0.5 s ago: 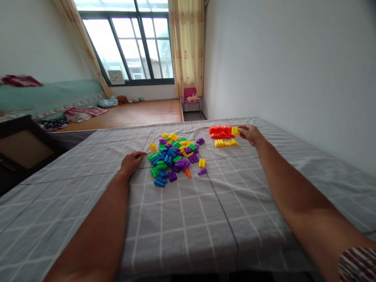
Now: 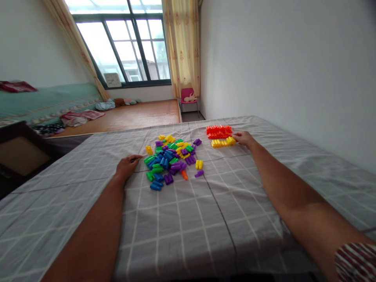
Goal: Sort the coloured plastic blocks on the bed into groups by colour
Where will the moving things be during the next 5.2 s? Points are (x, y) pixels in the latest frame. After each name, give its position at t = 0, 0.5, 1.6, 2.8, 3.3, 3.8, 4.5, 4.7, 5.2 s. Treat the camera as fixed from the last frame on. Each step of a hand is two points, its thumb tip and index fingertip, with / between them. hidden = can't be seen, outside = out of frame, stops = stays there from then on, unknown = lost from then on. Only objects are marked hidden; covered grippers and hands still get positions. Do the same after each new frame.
yellow plastic block: hidden hidden (187, 149) (201, 164) (199, 171) stops
yellow plastic block: hidden hidden hidden (181, 153) (181, 153) (182, 154) (228, 135) (224, 138) (224, 142)
right hand: (232, 137)/(232, 137) (228, 137)/(229, 136) (190, 145)/(190, 144) (207, 166)/(202, 158) (199, 160)/(196, 156) (187, 155)/(183, 153) (227, 135)/(229, 133) (225, 138)/(227, 136) (224, 140)/(223, 138)

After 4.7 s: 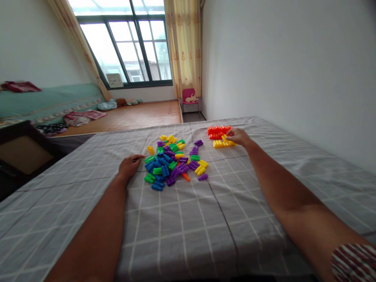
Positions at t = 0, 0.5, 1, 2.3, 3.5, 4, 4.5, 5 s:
yellow plastic block: (179, 156) (179, 156) (179, 156) (179, 156) (179, 156) (179, 156) (179, 156) (193, 156)
right hand: (227, 139)/(228, 137) (226, 141)/(224, 139) (209, 164)/(200, 158) (188, 164)/(181, 156) (234, 145)/(234, 144) (233, 155)/(232, 151) (195, 152)/(192, 152) (194, 156)/(197, 155)

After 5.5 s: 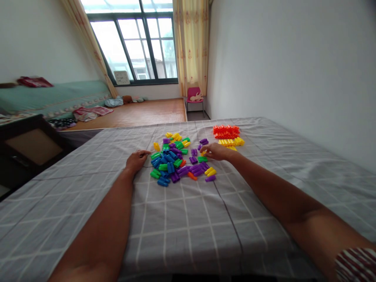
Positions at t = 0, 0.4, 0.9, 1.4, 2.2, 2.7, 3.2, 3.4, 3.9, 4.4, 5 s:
yellow plastic block: (210, 172) (210, 172) (210, 172) (210, 172) (247, 144) (245, 150) stops
yellow plastic block: (204, 152) (207, 154) (242, 150) (239, 150) (239, 150) (239, 150) hidden hidden hidden hidden hidden
yellow plastic block: (187, 144) (187, 144) (187, 144) (187, 144) (187, 144) (187, 144) (187, 144) (187, 144) (229, 140) (223, 143) (223, 143)
right hand: (205, 157)/(201, 154) (210, 156)/(208, 152) (245, 154)/(240, 150) (223, 158)/(221, 154) (247, 146)/(248, 144) (240, 145)/(245, 147) (185, 151)/(180, 146) (186, 151)/(181, 145) (224, 142)/(229, 139) (222, 147)/(226, 144) (220, 153)/(218, 154)

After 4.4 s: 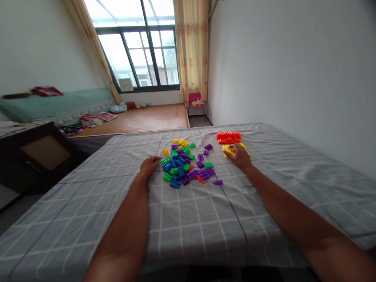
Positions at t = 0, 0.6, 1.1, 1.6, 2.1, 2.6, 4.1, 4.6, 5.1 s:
right hand: (226, 151)/(230, 149) (225, 157)/(223, 158) (223, 158)/(222, 160) (223, 158)/(222, 160) (223, 160)/(223, 162) (224, 160)/(223, 160) (256, 142)/(255, 143) (253, 146)/(253, 144) (263, 144)/(258, 141)

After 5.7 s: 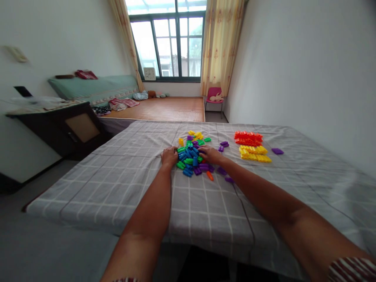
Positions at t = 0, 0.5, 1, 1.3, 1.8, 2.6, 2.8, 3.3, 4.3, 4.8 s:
purple plastic block: hidden (216, 151) (260, 150) (284, 150) (280, 150) (285, 151) stops
purple plastic block: (222, 170) (222, 170) (222, 170) (222, 170) (222, 170) (224, 169) (231, 160) (294, 148) (293, 152) (293, 152)
right hand: (200, 155)/(196, 151) (219, 156)/(218, 153) unknown

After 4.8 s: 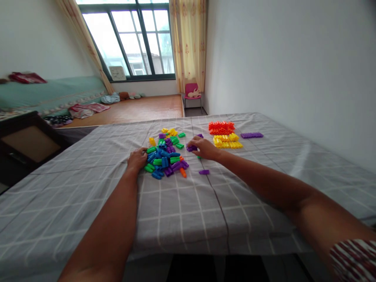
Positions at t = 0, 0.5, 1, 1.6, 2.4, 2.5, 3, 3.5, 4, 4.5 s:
purple plastic block: (192, 148) (251, 139) (250, 139) stops
purple plastic block: hidden hidden hidden (176, 166) (179, 164) (183, 154) (255, 132) (254, 136) (252, 140) (252, 140)
purple plastic block: hidden hidden hidden hidden hidden hidden hidden hidden (171, 148) (178, 140)
right hand: (194, 150)/(188, 147) (247, 140)/(251, 139) (226, 128)/(226, 129) (199, 155)/(199, 155) (178, 174)/(175, 169) (183, 158)/(183, 153) (253, 130)/(257, 131) unknown

